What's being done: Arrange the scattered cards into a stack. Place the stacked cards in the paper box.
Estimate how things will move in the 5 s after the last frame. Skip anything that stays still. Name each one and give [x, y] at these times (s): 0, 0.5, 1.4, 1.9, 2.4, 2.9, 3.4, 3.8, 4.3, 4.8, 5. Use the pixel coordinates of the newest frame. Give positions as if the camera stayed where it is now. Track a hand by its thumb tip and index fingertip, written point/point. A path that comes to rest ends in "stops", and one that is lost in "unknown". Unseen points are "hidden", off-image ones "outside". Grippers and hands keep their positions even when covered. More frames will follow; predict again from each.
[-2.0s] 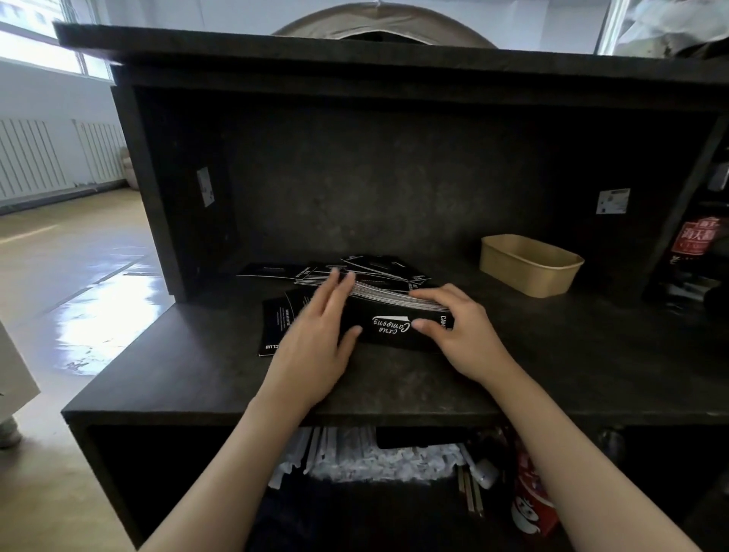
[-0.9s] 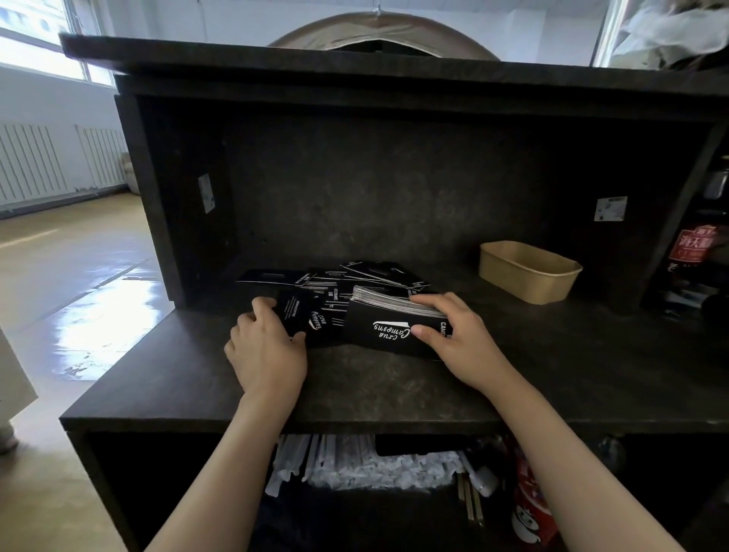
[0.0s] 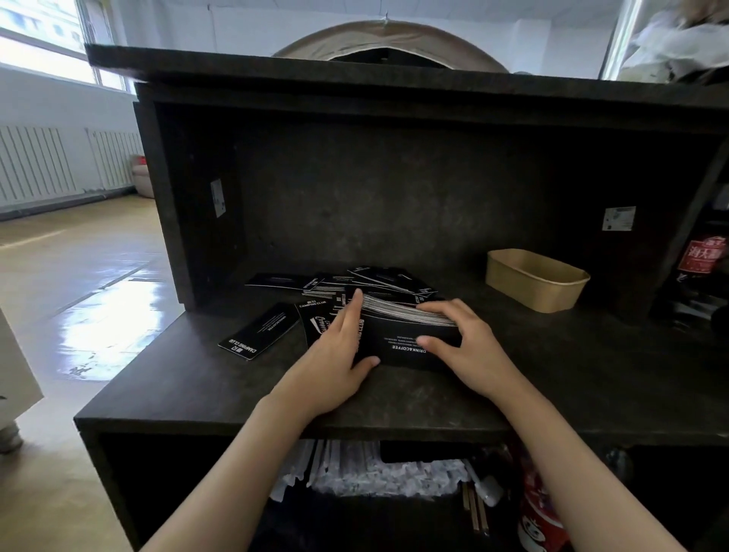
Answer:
stack of black cards: [404, 332] [404, 330] [403, 329] [400, 331] [402, 331] [410, 334] [513, 331] [516, 332] [536, 331] stops
black printed card: [261, 330] [276, 321] [296, 273] hidden hidden hidden hidden hidden hidden hidden hidden
left hand: [381, 357]/[359, 286] [283, 334]/[241, 323] [277, 299]/[279, 277] [383, 338]/[355, 280] [399, 340]/[387, 287] [400, 348]/[395, 298] [498, 315]/[490, 300] [502, 310]/[492, 284] [372, 305]/[372, 278] [337, 343]/[343, 319] [320, 334]/[322, 309]
right hand: [417, 338]/[414, 307] [419, 335]/[415, 305] [428, 327]/[416, 303] [429, 308]/[411, 306] [412, 337]/[416, 297] [426, 349]/[427, 309] [549, 323]/[540, 313] [546, 320]/[547, 302] [473, 329]/[460, 308] [405, 350]/[394, 320] [414, 358]/[398, 333]

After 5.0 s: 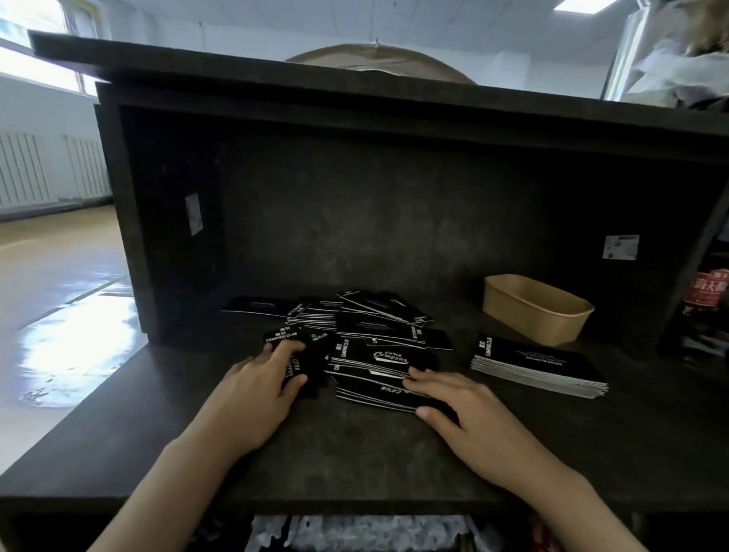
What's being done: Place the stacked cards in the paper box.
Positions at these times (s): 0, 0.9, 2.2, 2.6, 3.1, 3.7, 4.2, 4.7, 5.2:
stack of black cards: [382, 381] [384, 384] [388, 393] [390, 391] [374, 385] [376, 386] [373, 386] [376, 387] [392, 394]
left hand: [305, 371]/[307, 342] [351, 410]/[354, 333] [346, 384]/[344, 373] [349, 383]/[345, 355] [330, 383]/[350, 361] [333, 383]/[348, 331] [329, 382]/[355, 360] [337, 388]/[355, 361] [363, 394]/[379, 365]
right hand: [413, 403]/[394, 371] [421, 410]/[417, 347] [447, 400]/[441, 350] [460, 377]/[432, 365] [444, 397]/[440, 353] [474, 369]/[452, 359] [439, 391]/[449, 353] [451, 400]/[450, 351] [420, 392]/[401, 376]

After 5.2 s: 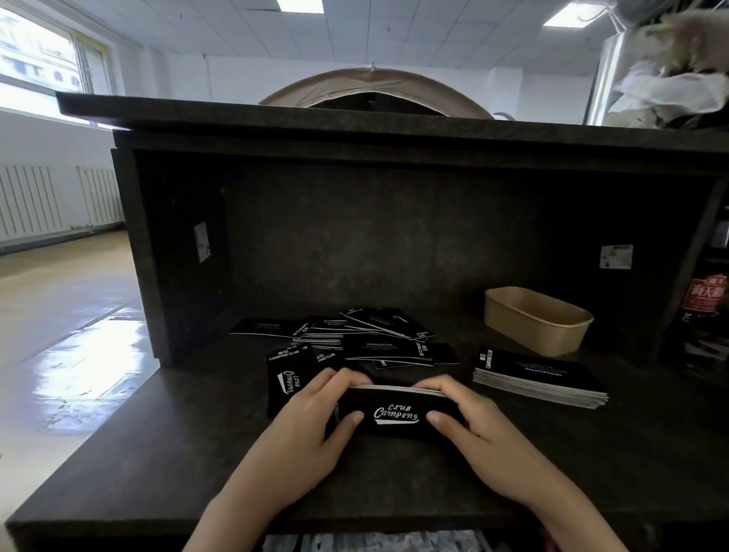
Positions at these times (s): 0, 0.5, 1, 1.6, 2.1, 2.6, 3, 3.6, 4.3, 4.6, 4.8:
stack of black cards: [394, 411] [388, 413] [385, 412] [388, 411] [366, 396] [372, 404] [372, 406] [369, 411] [383, 409] [359, 401] [361, 402]
left hand: [366, 412]/[381, 383] [354, 414]/[366, 394] [351, 415]/[368, 391] [356, 413]/[367, 386] [342, 379]/[364, 387] [343, 397]/[352, 390] [346, 401]/[355, 393] [357, 395]/[356, 394] [354, 408]/[378, 379] [329, 400]/[352, 374] [331, 401]/[355, 376]
right hand: [421, 409]/[402, 394] [444, 412]/[442, 372] [450, 389]/[424, 394] [483, 367]/[468, 372] [447, 398]/[448, 344] [438, 410]/[447, 378] [468, 397]/[464, 379] [454, 424]/[415, 426] [448, 394]/[445, 361] [427, 403]/[447, 366] [427, 408]/[446, 369]

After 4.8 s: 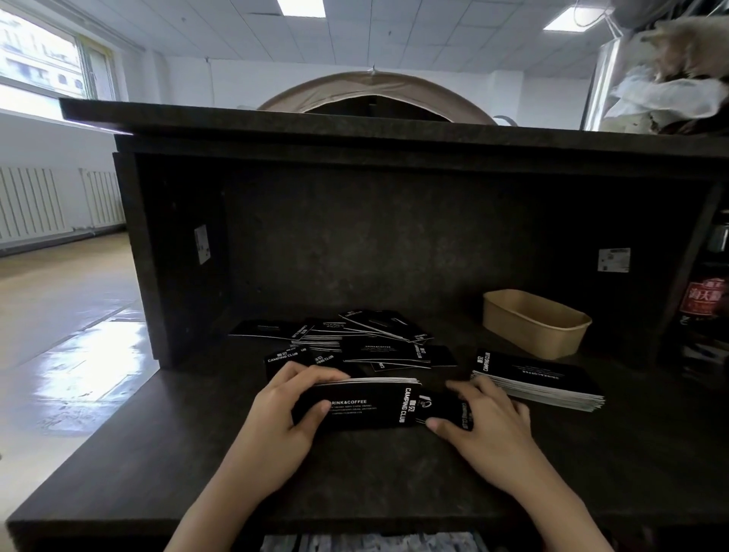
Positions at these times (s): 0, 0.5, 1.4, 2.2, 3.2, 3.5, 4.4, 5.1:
stack of black cards: [358, 404] [361, 404] [411, 402] [414, 401] [414, 398] [415, 398] [406, 402] [402, 404]
black printed card: hidden hidden [316, 380] [316, 380] [315, 387] [328, 371] [373, 413] hidden
left hand: [329, 403]/[352, 378] [334, 403]/[355, 377] [319, 377]/[314, 361] [243, 379]/[256, 363] [323, 389]/[296, 358] [314, 378]/[306, 379] [355, 390]/[349, 387] [366, 398]/[382, 373]
right hand: [423, 411]/[443, 372] [471, 387]/[459, 375] [437, 402]/[428, 398] [438, 402]/[437, 402] [440, 400]/[440, 400] [440, 401]/[439, 399] [472, 361]/[441, 354] [435, 404]/[418, 389]

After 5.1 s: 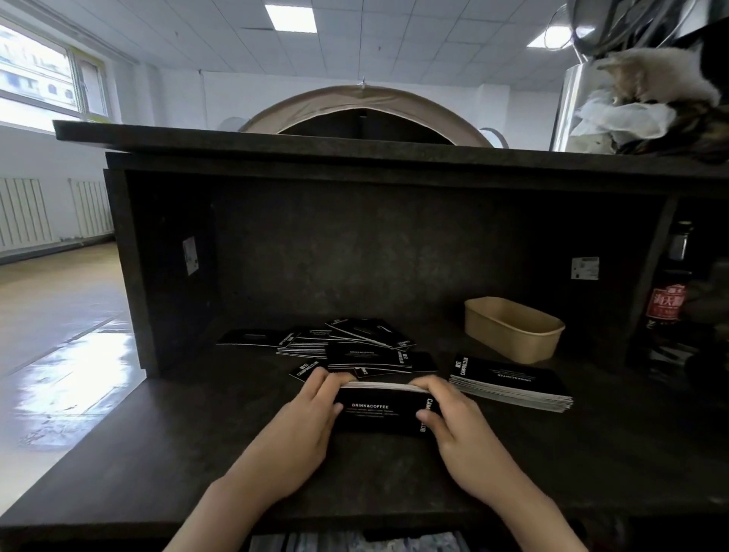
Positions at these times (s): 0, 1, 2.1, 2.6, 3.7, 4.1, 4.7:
stack of black cards: [382, 407] [508, 371] stops
thin bunch of black cards: hidden [340, 383] [342, 396] [352, 401] [340, 397] [355, 403] [323, 395]
left hand: [347, 402]/[363, 379] [470, 382]/[483, 359] [303, 393]/[310, 376] [320, 418]/[325, 369] [289, 379]/[297, 369] [311, 398]/[316, 374] [294, 395]/[304, 370]
right hand: [413, 407]/[397, 393] [541, 398]/[530, 370] [371, 411]/[356, 391] [379, 419]/[374, 373] [392, 417]/[394, 373] [400, 366]/[387, 385] [387, 415]/[392, 380]

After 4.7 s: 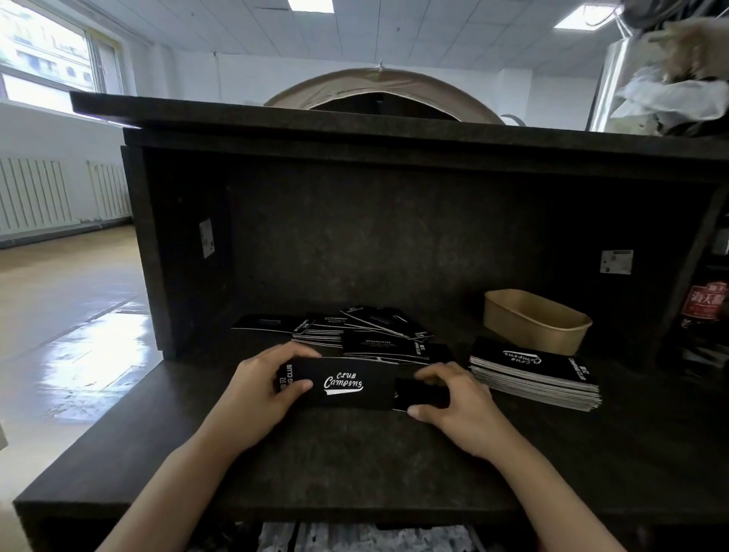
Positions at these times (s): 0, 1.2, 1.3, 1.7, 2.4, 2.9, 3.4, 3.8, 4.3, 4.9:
thin bunch of black cards: [339, 384] [387, 383] [389, 381] [393, 381] [383, 392] [363, 394] [346, 393] [349, 397] [359, 395] [339, 391]
black printed card: [269, 323] [268, 324] [268, 326] [320, 379] hidden hidden hidden hidden hidden hidden
left hand: [310, 382]/[320, 357] [285, 333]/[289, 311] [294, 334]/[298, 316] [318, 393]/[319, 353] [339, 352]/[355, 370] [351, 392]/[358, 362] [334, 387]/[343, 372] [337, 399]/[342, 378] [343, 402]/[351, 370] [324, 382]/[335, 370]
right hand: [404, 406]/[409, 371] [417, 380]/[399, 364] [418, 378]/[400, 362] [425, 380]/[409, 363] [413, 386]/[399, 348] [406, 367]/[396, 364] [402, 383]/[396, 355] [399, 391]/[396, 355] [404, 340]/[379, 361] [396, 379]/[403, 348]

